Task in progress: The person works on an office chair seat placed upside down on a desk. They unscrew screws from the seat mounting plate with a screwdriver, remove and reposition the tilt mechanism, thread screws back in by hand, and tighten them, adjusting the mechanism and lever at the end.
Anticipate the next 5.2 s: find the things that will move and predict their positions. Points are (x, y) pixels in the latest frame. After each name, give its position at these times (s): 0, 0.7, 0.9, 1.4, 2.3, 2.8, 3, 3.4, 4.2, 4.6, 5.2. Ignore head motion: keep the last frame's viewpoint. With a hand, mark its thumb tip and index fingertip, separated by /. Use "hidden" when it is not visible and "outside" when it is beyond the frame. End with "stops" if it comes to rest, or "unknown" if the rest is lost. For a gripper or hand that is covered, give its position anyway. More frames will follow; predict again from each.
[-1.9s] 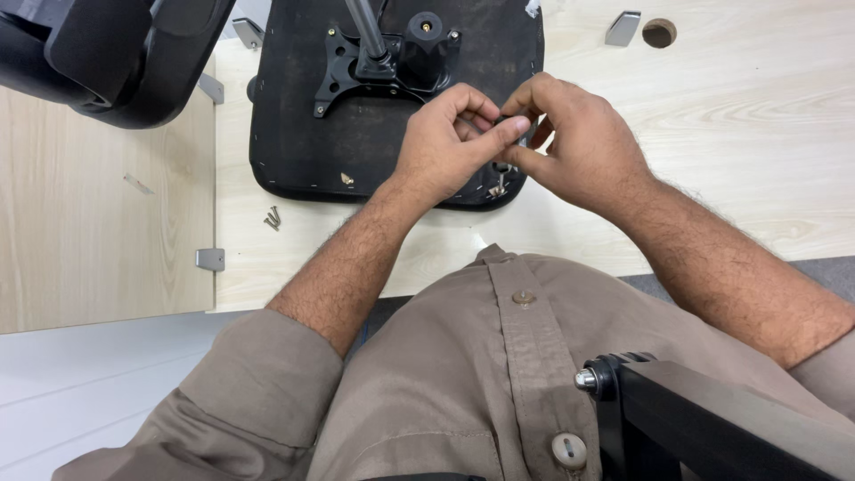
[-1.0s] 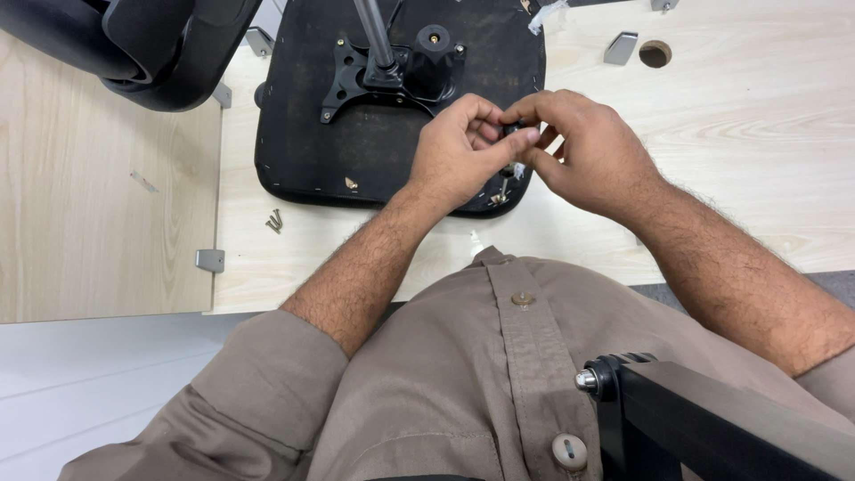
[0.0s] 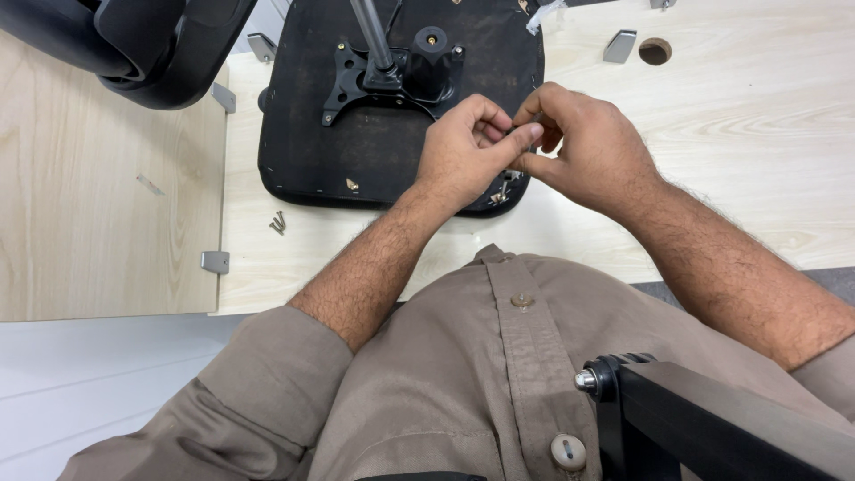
left hand: (533, 133)/(508, 132) (532, 137)/(506, 99) (532, 142)/(514, 106) (532, 135)/(513, 90) (533, 144)/(500, 104) (523, 145)/(495, 128) (524, 143)/(505, 89) (527, 141)/(506, 99) (533, 138)/(500, 96) (524, 138)/(504, 100) (530, 137)/(509, 121)
right hand: (515, 155)/(532, 129) (524, 147)/(514, 119) (522, 162)/(520, 125) (517, 162)/(500, 132) (518, 160)/(509, 129) (518, 163)/(517, 125) (517, 160)/(495, 128) (520, 154)/(503, 125) (515, 157)/(505, 128) (520, 152)/(506, 123) (513, 161)/(511, 132)

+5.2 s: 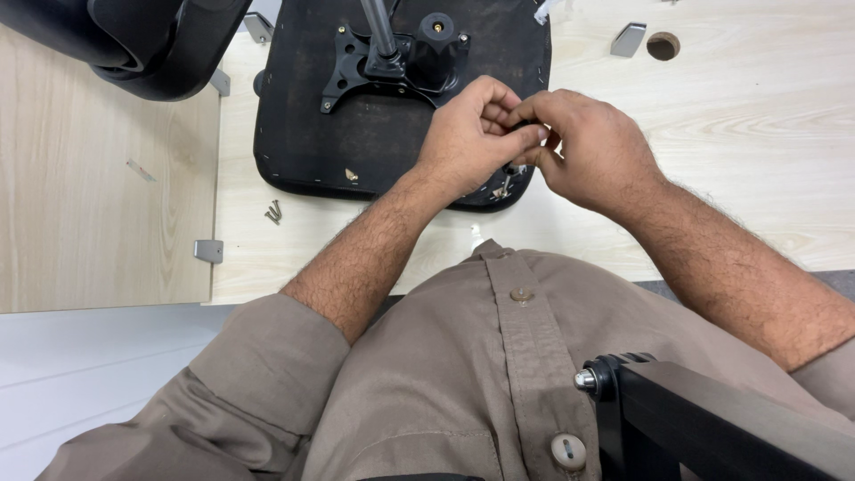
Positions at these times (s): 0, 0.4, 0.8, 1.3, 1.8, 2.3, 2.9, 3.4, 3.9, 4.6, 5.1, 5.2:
black-handled screwdriver: (517, 144) (518, 152) (537, 130) (532, 142) (521, 147) (521, 147) (531, 141) (681, 149) (664, 200) (659, 209) stops
left hand: (540, 133)/(518, 115) (534, 131)/(513, 106) (535, 132)/(518, 103) (546, 134)/(509, 128) (542, 126)/(516, 121) (536, 125)/(519, 119) (534, 137)/(515, 128) (487, 255)/(493, 207) (422, 195)/(416, 187) (416, 224)/(385, 174) stops
right hand: (521, 156)/(521, 126) (521, 155)/(502, 127) (523, 143)/(547, 110) (529, 146)/(514, 121) (518, 148)/(520, 117) (518, 155)/(520, 120) (525, 151)/(538, 117) (712, 160)/(735, 156) (672, 239)/(687, 225) unknown

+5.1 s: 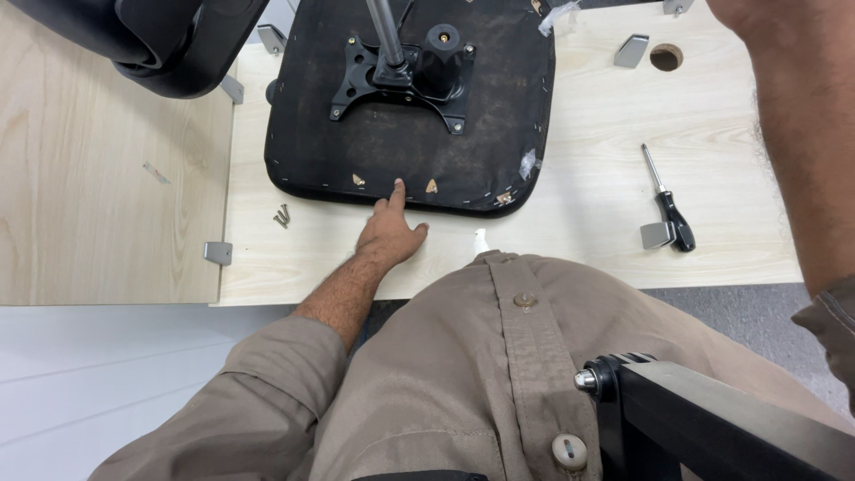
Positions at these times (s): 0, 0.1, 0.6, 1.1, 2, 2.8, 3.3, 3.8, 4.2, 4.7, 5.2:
black office chair seat: (412, 80) (412, 80) (412, 80) (415, 84) (412, 98) (414, 111) (427, 101) (434, 101) (436, 97) (432, 101) (426, 114)
left hand: (424, 230)/(396, 182) (424, 230)/(396, 183) (425, 221)/(400, 186) (435, 225)/(416, 197) (423, 214)/(381, 217) (445, 231)/(367, 225) (408, 223)/(346, 199) (417, 225)/(384, 189) (455, 256)/(434, 208) (432, 265)/(416, 219) (366, 273)/(369, 217)

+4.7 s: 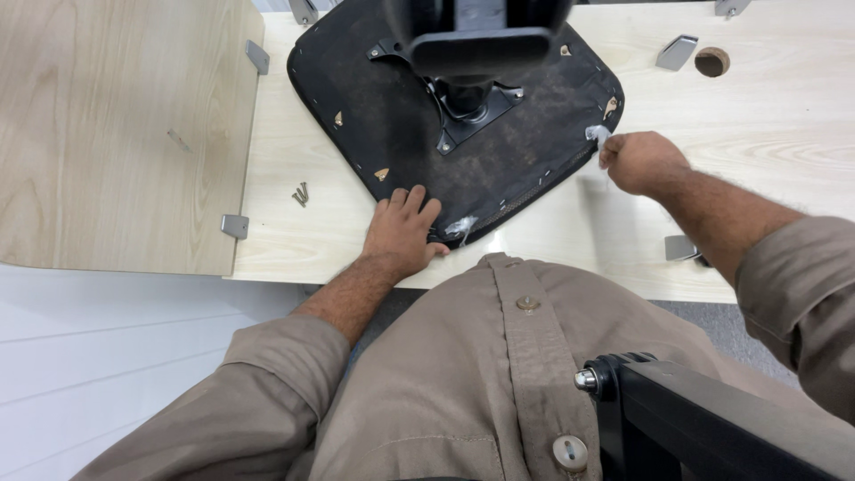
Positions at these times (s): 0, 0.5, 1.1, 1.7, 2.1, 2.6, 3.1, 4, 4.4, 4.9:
black office chair seat: (456, 87) (450, 98) (447, 104) (452, 103) (462, 100) (465, 98) (469, 99) (470, 98) (470, 101) (481, 95)
left hand: (447, 254)/(434, 208) (381, 259)/(386, 203) (376, 242)/(368, 212) (428, 233)/(372, 217) (403, 215)/(360, 192) (457, 223)/(373, 205) (454, 226)/(369, 199) (406, 211)/(357, 193) (446, 243)/(373, 225) (409, 228)/(352, 200)
right hand: (614, 161)/(606, 165) (576, 225)/(577, 228) (552, 236)/(570, 234) (614, 223)/(578, 178) (594, 242)/(562, 202) (587, 210)/(571, 168) (583, 192)/(552, 173) (541, 205)/(559, 204) (594, 161)/(591, 173) (566, 196)/(567, 209)

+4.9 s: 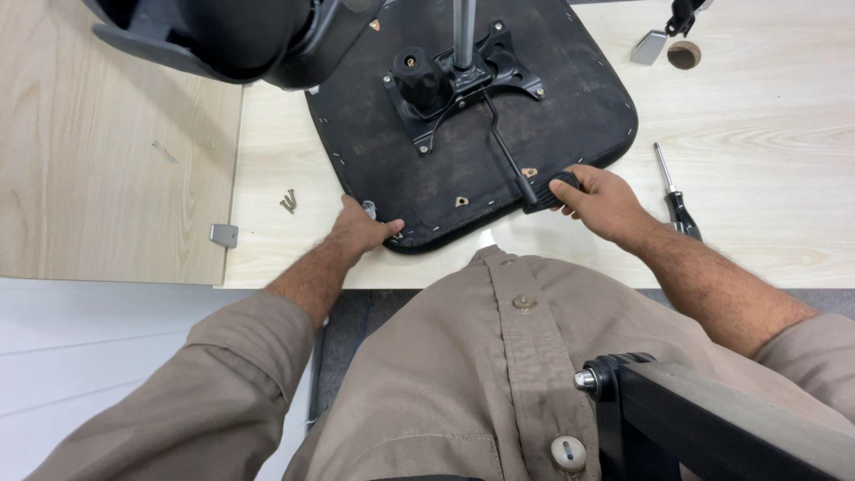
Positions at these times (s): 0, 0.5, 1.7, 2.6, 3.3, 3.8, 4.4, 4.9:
black-handled screwdriver: (675, 200) (675, 200) (675, 200) (661, 189) (674, 206) (674, 217) (641, 195) (601, 159)
metal screw: (286, 206) (286, 206) (286, 206) (275, 219) hidden hidden hidden hidden
left hand: (401, 224)/(342, 198) (373, 209)/(339, 182) (372, 234)/(352, 233) (289, 227)/(272, 216) (308, 250)/(304, 246) (356, 203)/(361, 219) (361, 207)/(357, 217) (389, 213)/(385, 230)
right hand: (554, 185)/(555, 198) (519, 219)/(530, 208) (576, 213)/(589, 182) (645, 225)/(666, 202) (660, 234)/(680, 225) (664, 228)/(686, 222) (624, 196)/(632, 194) (583, 146)/(579, 146)

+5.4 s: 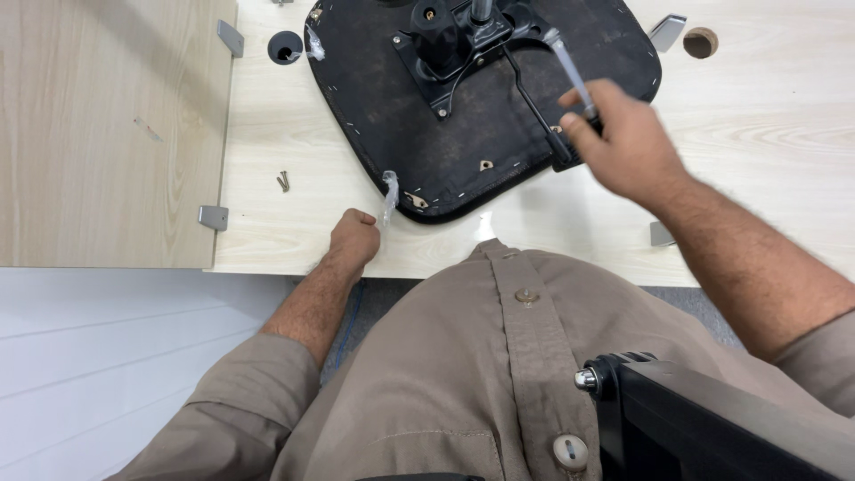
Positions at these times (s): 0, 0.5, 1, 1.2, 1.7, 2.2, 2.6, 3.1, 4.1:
black-handled screwdriver: (588, 107) (527, 170) (532, 172) (532, 176) (528, 179) (508, 167) (469, 146) (454, 153) (424, 154)
metal screw: hidden (383, 181) (418, 193) (421, 193) stops
left hand: (373, 227)/(373, 218) (399, 190)/(386, 171) (418, 193)/(418, 190) (417, 199)/(420, 194) (423, 201)/(426, 196) (432, 202)/(429, 194) (429, 201)/(428, 194) (426, 201)/(427, 193) (420, 199)/(425, 190)
right hand: (571, 123)/(575, 110) (514, 189)/(516, 177) (519, 192)/(522, 176) (520, 194)/(523, 178) (531, 209)/(521, 173) (524, 189)/(513, 156) (482, 147)/(481, 112) (464, 157)/(459, 120) (410, 176)/(430, 138)

